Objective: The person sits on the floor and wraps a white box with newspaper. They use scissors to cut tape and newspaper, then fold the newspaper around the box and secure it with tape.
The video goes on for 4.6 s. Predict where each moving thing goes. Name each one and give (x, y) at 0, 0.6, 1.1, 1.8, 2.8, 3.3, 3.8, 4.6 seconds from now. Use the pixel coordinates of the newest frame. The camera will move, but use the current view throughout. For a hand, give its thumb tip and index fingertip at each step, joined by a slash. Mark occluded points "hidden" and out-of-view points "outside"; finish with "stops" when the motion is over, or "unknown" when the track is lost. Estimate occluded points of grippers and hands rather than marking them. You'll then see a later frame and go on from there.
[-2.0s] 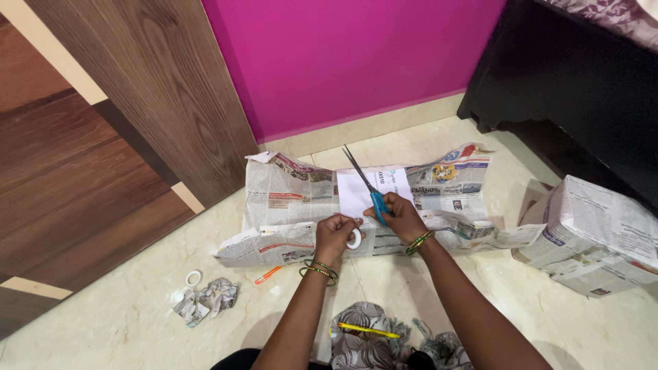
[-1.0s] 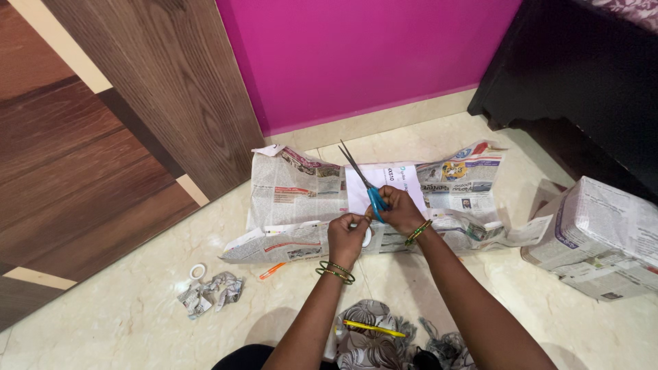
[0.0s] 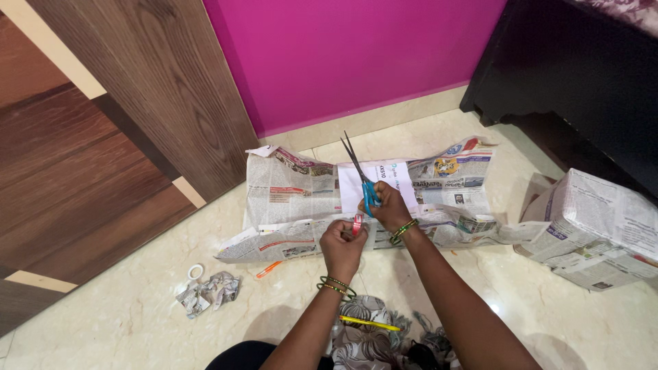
blue-handled scissors: (365, 180) (364, 179) (382, 173) (373, 180) (366, 180) (361, 182) stops
red and white tape roll: (356, 226) (362, 238) stops
left hand: (366, 228)/(359, 231) (374, 236)/(369, 243) (368, 234)/(363, 230) (369, 233)/(364, 233) (368, 226)/(359, 217) (370, 228)/(360, 218) (372, 231)/(363, 214) (369, 231)/(358, 224)
right hand: (362, 206)/(371, 199) (364, 203)/(374, 195) (372, 197)/(377, 195) (367, 207)/(373, 195) stops

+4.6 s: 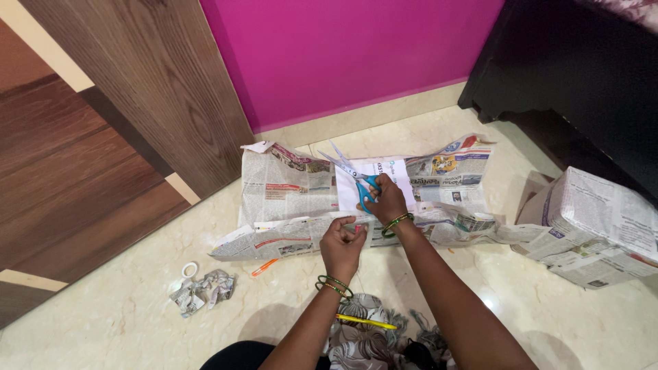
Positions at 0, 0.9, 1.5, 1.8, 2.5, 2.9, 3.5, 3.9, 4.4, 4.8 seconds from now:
blue-handled scissors: (357, 176) (417, 222) (365, 206) (370, 198) (368, 192) (376, 196) (420, 241) (409, 242) (402, 241) (402, 241)
red and white tape roll: (357, 230) (361, 240) (363, 238) (365, 237) (361, 244) stops
left hand: (366, 228)/(355, 221) (354, 226)/(360, 230) (368, 245)/(358, 234) (369, 244)/(361, 237) (363, 238)/(353, 230) (358, 234)/(363, 234) stops
right hand: (360, 203)/(374, 189) (424, 242)/(425, 248) (375, 227)/(381, 224) (373, 219)/(372, 216) (374, 210)/(369, 212) (378, 218)/(378, 215) (435, 256)/(448, 259) (427, 256)/(433, 261) (419, 251)/(426, 255) (420, 251)/(425, 256)

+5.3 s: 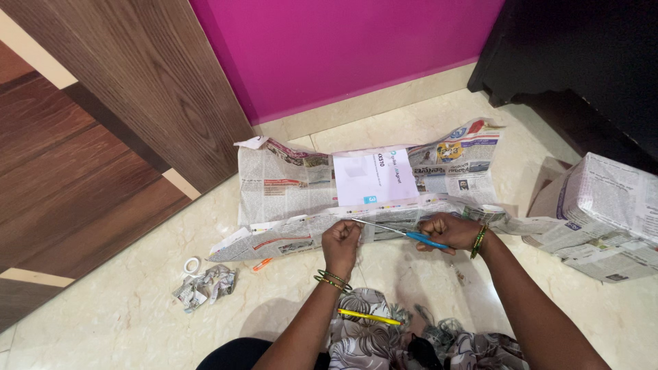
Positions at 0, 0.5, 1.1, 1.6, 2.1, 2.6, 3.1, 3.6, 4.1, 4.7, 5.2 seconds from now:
blue-handled scissors: (405, 233) (406, 233) (403, 233) (404, 232) (405, 233) (409, 240) (384, 204) (366, 213) (426, 236) (444, 260) (449, 260)
red and white tape roll: (358, 239) hidden hidden hidden (356, 239) (353, 236) (360, 248) (358, 246) (371, 240) (387, 245) (391, 246)
left hand: (358, 226)/(362, 227) (359, 228)/(362, 228) (358, 228)/(360, 227) (358, 228)/(362, 229) (358, 227)/(362, 227) (354, 225)/(357, 225) (363, 235)/(367, 237) (360, 232)/(365, 234) (369, 228)/(376, 226) (385, 241)/(392, 230) (388, 245)/(396, 231)
right hand: (424, 244)/(428, 248) (422, 246)/(433, 248) (422, 242)/(429, 246) (417, 251)/(434, 245) (418, 250)/(433, 253) (428, 254)/(438, 257) (385, 227)/(381, 221) (378, 232)/(370, 222) (440, 257)/(444, 258) (464, 281)/(473, 283) (472, 283)/(487, 281)

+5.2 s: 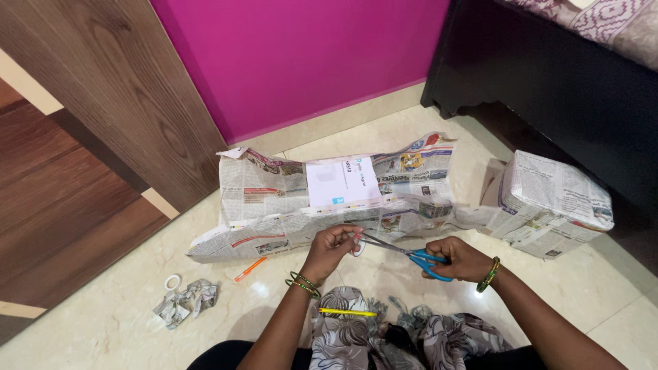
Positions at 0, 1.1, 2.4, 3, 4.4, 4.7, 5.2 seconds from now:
blue-handled scissors: (409, 253) (410, 257) (480, 261) (509, 298) (532, 301) (524, 298) (508, 284)
red and white tape roll: (358, 246) (358, 252) (412, 256) (429, 255) (455, 253) (458, 253) (460, 258)
left hand: (354, 243)/(361, 230) (356, 252)/(363, 235) (424, 259)/(423, 245) (403, 261)/(404, 258) (458, 265)/(452, 261) (453, 257)/(453, 254) (457, 269)/(455, 262)
right hand: (430, 271)/(442, 267) (433, 273)/(444, 269) (502, 280)/(504, 282) (526, 320)/(522, 318) (540, 325)/(537, 319) (532, 322)/(529, 319) (509, 309)/(510, 301)

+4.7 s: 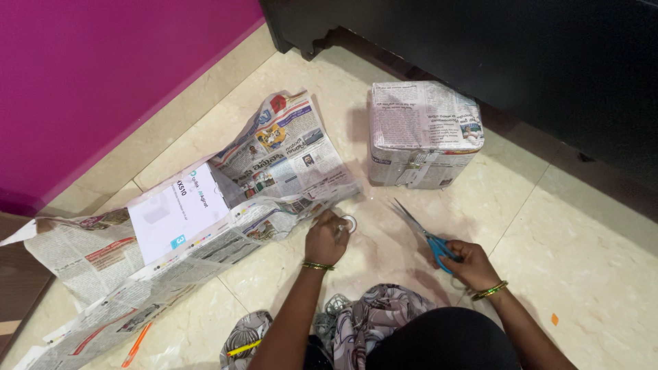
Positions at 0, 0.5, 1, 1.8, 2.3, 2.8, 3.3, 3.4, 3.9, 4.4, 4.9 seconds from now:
blue-handled scissors: (428, 236) (412, 227) (415, 234) (410, 250) (406, 247) (399, 241) (400, 239) (400, 239) (401, 236) stops
red and white tape roll: (349, 224) (353, 227) (369, 224) (369, 227) (368, 222) (373, 221) (375, 219) stops
left hand: (347, 229)/(346, 225) (356, 238)/(352, 232) (381, 232)/(369, 229) (366, 224)/(362, 221) (364, 220)/(360, 217) (371, 222)/(368, 213) (383, 233)/(375, 203) (385, 236)/(383, 204) stops
right hand: (439, 257)/(437, 254) (418, 252)/(417, 243) (422, 248)/(418, 252) (418, 260)/(414, 276) (414, 254)/(410, 274) (406, 251)/(400, 267) (407, 251)/(408, 260) (407, 250)/(409, 257) (416, 248)/(411, 259) (424, 241)/(428, 253) (427, 244)/(429, 246)

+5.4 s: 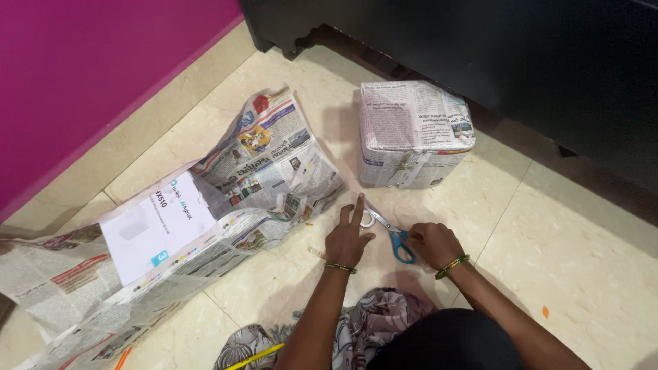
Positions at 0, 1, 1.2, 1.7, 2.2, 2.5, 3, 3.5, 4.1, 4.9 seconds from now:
blue-handled scissors: (391, 229) (380, 232) stops
white box: (158, 226) (158, 226) (158, 226) (163, 218) (185, 207) (191, 206) (184, 208) (181, 199) (178, 194) (163, 191)
large newspaper sheet: (175, 265) (175, 265) (175, 265) (174, 255) (171, 270) (187, 272) (182, 269) (195, 260) (207, 256) (204, 249)
left hand: (374, 238)/(361, 195) (213, 263)/(214, 254) (121, 270)/(96, 253) (123, 252)/(96, 239) (202, 257)/(155, 228) (94, 267)/(86, 238) (110, 245)/(119, 219) (109, 249)/(129, 221) (161, 266)/(158, 233) (174, 258)/(172, 227)
right hand: (409, 243)/(411, 238) (284, 243)/(291, 230) (255, 243)/(258, 228) (251, 235)/(246, 219) (252, 224)/(249, 196) (239, 230)/(244, 202) (228, 256)/(234, 214) (246, 227)/(250, 188) (255, 216)/(248, 175) (230, 219)/(220, 195)

